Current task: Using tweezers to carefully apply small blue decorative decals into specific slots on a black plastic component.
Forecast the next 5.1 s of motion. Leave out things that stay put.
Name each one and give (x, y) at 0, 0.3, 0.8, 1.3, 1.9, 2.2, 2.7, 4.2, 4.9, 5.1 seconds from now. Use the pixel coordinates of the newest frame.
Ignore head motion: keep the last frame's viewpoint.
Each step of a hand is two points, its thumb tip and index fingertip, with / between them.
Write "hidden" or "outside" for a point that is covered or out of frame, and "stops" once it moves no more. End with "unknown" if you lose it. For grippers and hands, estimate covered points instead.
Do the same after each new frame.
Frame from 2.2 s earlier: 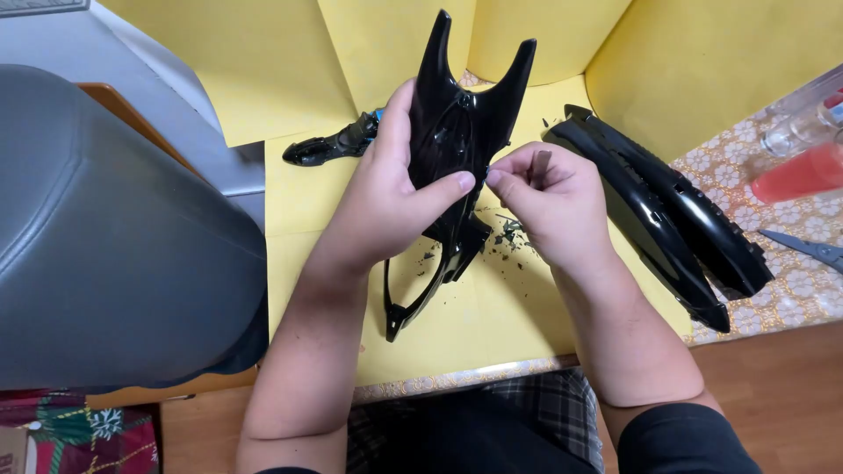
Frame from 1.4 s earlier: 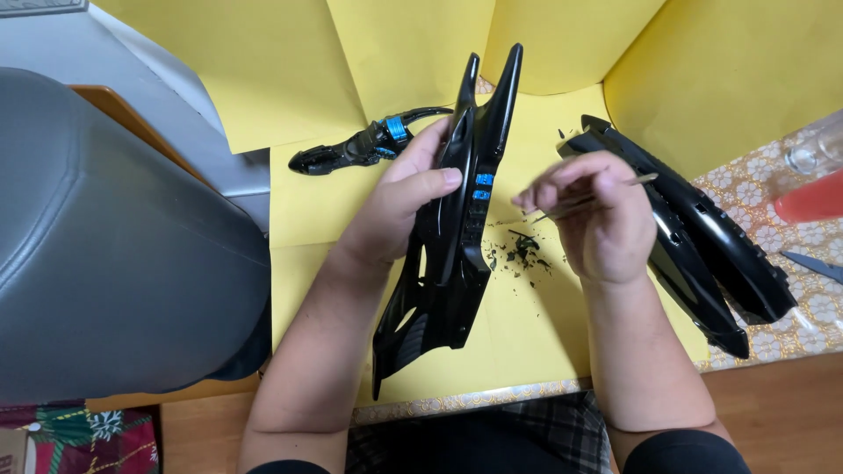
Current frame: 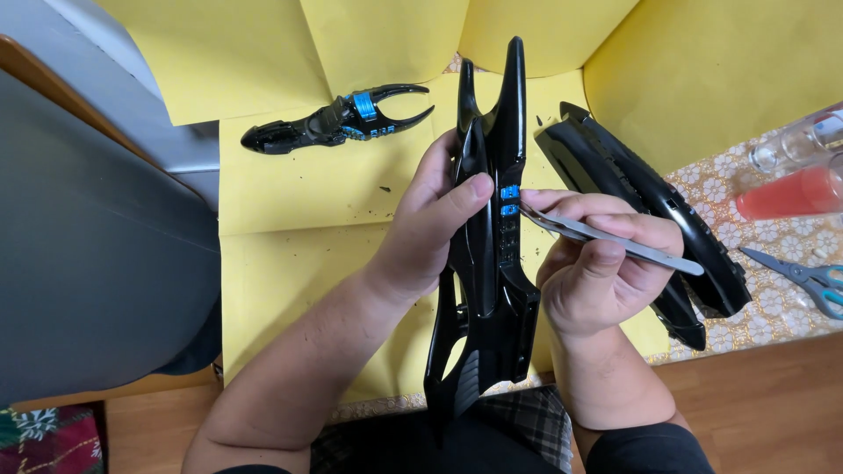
curved silver tweezers: (610, 241) (611, 245) (610, 227) (611, 226) (618, 259) (605, 213) (607, 204) (585, 192) (611, 204) (610, 204)
right hand: (614, 246)/(603, 222) (603, 250)/(599, 226) (618, 225)/(603, 211) (625, 225)/(606, 210) (612, 274)/(619, 245) (631, 205)/(607, 204) (621, 196)/(606, 202) (597, 178)/(584, 192) (616, 194)/(596, 198) (618, 191)/(598, 196)

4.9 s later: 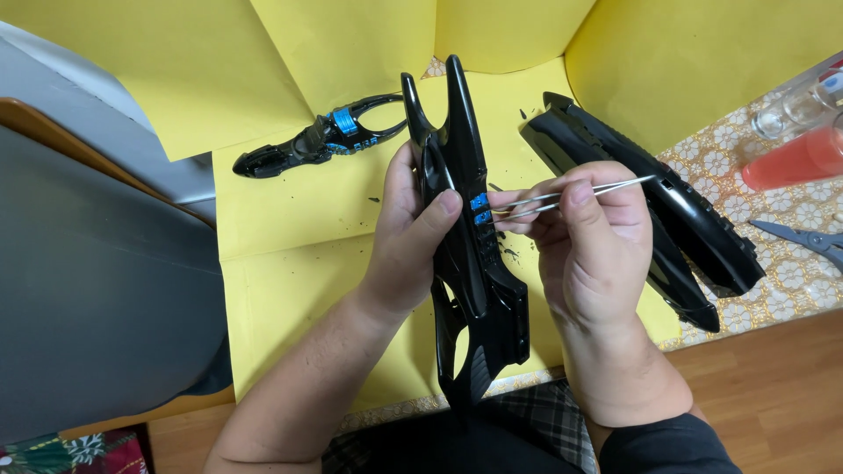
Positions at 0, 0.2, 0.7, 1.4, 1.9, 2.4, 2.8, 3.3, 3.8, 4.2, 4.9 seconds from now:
large glossy black forked plastic shell: (465, 240) (467, 240) (467, 244) (466, 242) (469, 242) (469, 243) (468, 245) (468, 247) (461, 247) (463, 256) (466, 259)
curved silver tweezers: (572, 196) (572, 196) (554, 185) (555, 185) (565, 194) (565, 194) (555, 186) (550, 188) (582, 196) (597, 273) (568, 297)
left hand: (454, 194)/(447, 142) (455, 196)/(445, 145) (458, 200)/(446, 145) (455, 198)/(447, 148) (457, 197)/(450, 159) (454, 196)/(446, 167) (456, 199)/(443, 156) (459, 203)/(447, 162) (444, 198)/(448, 147) (446, 208)/(449, 145) (449, 210)/(453, 153)
right hand: (573, 186)/(559, 192) (575, 183)/(561, 189) (562, 169)/(550, 184) (568, 171)/(551, 185) (574, 182)/(559, 184) (573, 180)/(559, 184) (566, 171)/(550, 184) (559, 169)/(549, 187) (595, 203)/(589, 182) (575, 285)/(583, 258) (537, 294)/(545, 270)

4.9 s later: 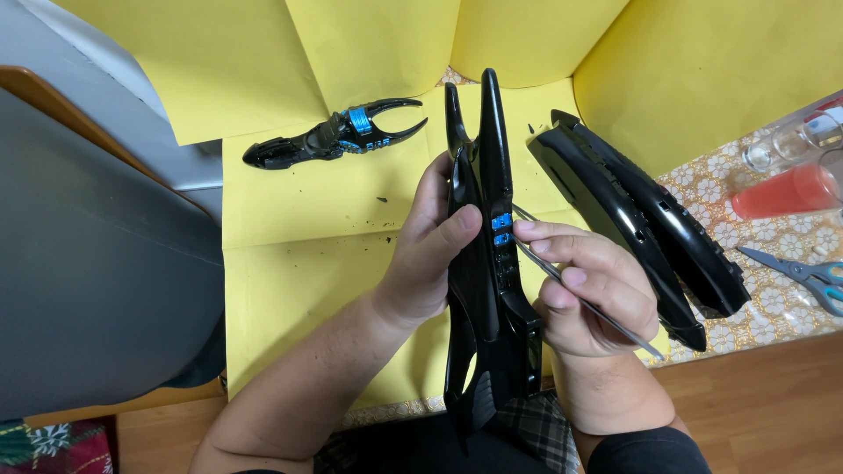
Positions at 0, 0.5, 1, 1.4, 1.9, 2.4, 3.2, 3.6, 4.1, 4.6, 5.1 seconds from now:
large glossy black forked plastic shell: (483, 261) (483, 259) (481, 259) (482, 257) (484, 259) (485, 258) (491, 250) (481, 242) stops
curved silver tweezers: (587, 302) (601, 252) (590, 224) (601, 243) (599, 229) (604, 244) (574, 287) (613, 265) (595, 255) (602, 262) (591, 254)
left hand: (474, 211)/(475, 158) (476, 211)/(477, 157) (473, 211)/(475, 156) (473, 207)/(475, 156) (478, 210)/(478, 158) (478, 210)/(479, 157) (495, 205)/(480, 156) (486, 192)/(477, 149) stops
right hand: (558, 297)/(566, 275) (585, 243)/(589, 237) (591, 226)/(582, 217) (585, 242)/(591, 229) (592, 226)/(589, 221) (588, 239)/(591, 233) (530, 272)/(546, 263) (575, 258)/(585, 249) (554, 250)/(565, 239) (561, 248)/(574, 241) (549, 246)/(563, 237)

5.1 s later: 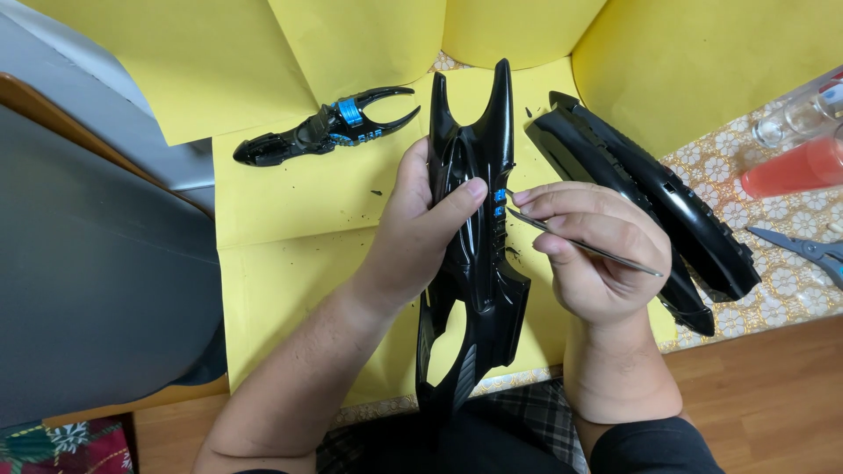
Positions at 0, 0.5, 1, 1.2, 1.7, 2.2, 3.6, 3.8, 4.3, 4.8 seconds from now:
curved silver tweezers: (586, 245) (597, 243) (630, 236) (606, 220) stops
left hand: (477, 185)/(466, 140) (483, 186)/(470, 145) (479, 189)/(484, 145) (481, 195)/(487, 150) (486, 200)/(479, 147) (487, 200)/(483, 154) stops
right hand: (541, 238)/(556, 228) (553, 233)/(564, 230) (601, 241)/(603, 221) (594, 218)/(591, 212) (586, 217)/(589, 209) (583, 217)/(584, 209) (586, 219)/(579, 219) (584, 221)/(572, 224) (589, 218)/(584, 217) (587, 217)/(587, 216)

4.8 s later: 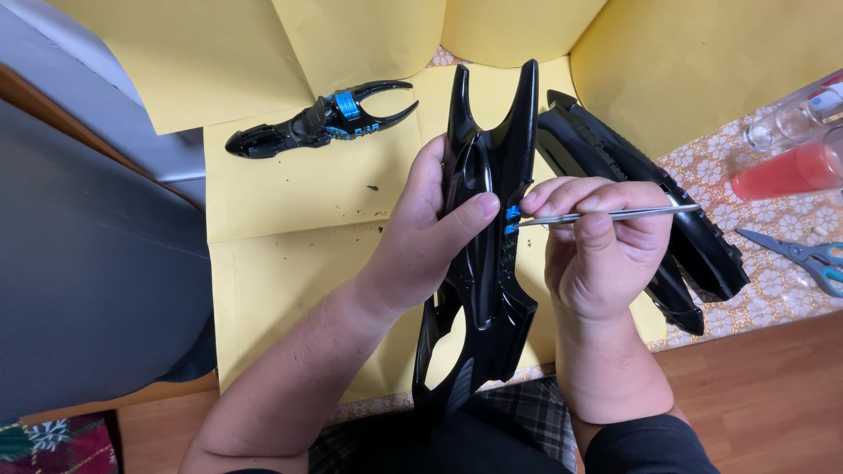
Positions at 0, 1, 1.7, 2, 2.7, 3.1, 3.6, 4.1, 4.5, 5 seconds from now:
large glossy black forked plastic shell: (483, 242) (480, 239) (470, 233) (462, 232) (451, 233) (446, 232) (451, 231) (446, 231) (444, 236) (432, 245)
curved silver tweezers: (609, 215) (635, 202) (581, 183) (593, 210) (544, 225) (536, 216) (530, 259) (510, 265) (610, 228) (615, 201)
left hand: (492, 198)/(486, 148) (490, 195)/(477, 138) (486, 182)/(472, 136) (479, 185)/(469, 122) (475, 180)/(465, 134) (470, 179)/(462, 136) (468, 174)/(468, 131) (468, 174)/(464, 139) (468, 180)/(481, 137) (452, 180)/(483, 147)
right hand: (592, 214)/(590, 214) (647, 205)/(632, 194) (579, 195)/(562, 179) (540, 206)/(557, 202) (497, 203)/(509, 200) (505, 196)/(511, 186) (494, 218)/(489, 212) (491, 216)/(487, 216) (638, 204)/(571, 193) (588, 213)/(587, 182)

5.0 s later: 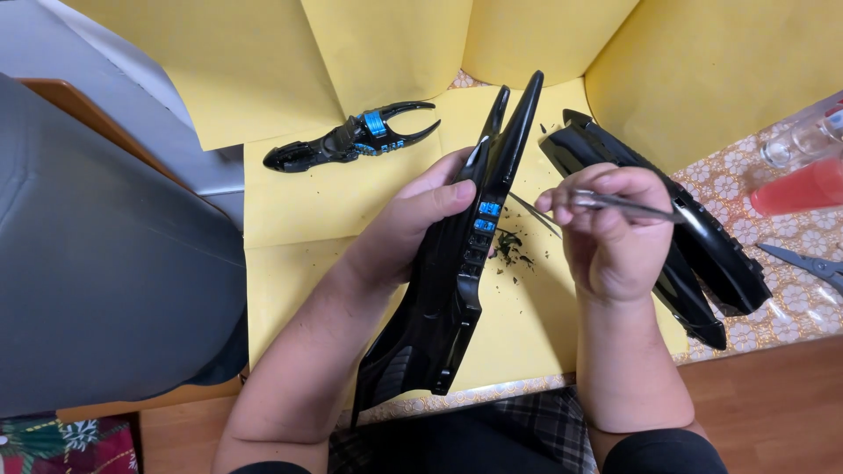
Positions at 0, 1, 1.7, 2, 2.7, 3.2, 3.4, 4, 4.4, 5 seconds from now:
large glossy black forked plastic shell: (453, 248) (483, 242) (483, 243) (483, 241) (485, 244) (484, 243) (484, 243) (486, 244) (488, 244) (477, 252)
curved silver tweezers: (624, 207) (609, 253) (601, 255) (599, 254) (611, 244) (610, 244) (607, 246) (609, 246) (608, 246) (626, 268)
left hand: (473, 187)/(501, 159) (503, 197)/(494, 140) (501, 197)/(495, 149) (500, 196)/(496, 144) (502, 200)/(501, 155) (500, 198)/(498, 156) (502, 198)/(499, 156) (501, 198)/(502, 156) (503, 197)/(508, 159) (499, 201)/(513, 173)
right hand: (599, 217)/(598, 189) (568, 240)/(562, 234) (561, 239)/(556, 233) (559, 236)/(556, 229) (568, 236)/(560, 231) (569, 236)/(560, 229) (565, 238)/(559, 230) (567, 238)/(563, 229) (565, 238)/(562, 230) (597, 270)/(594, 242)

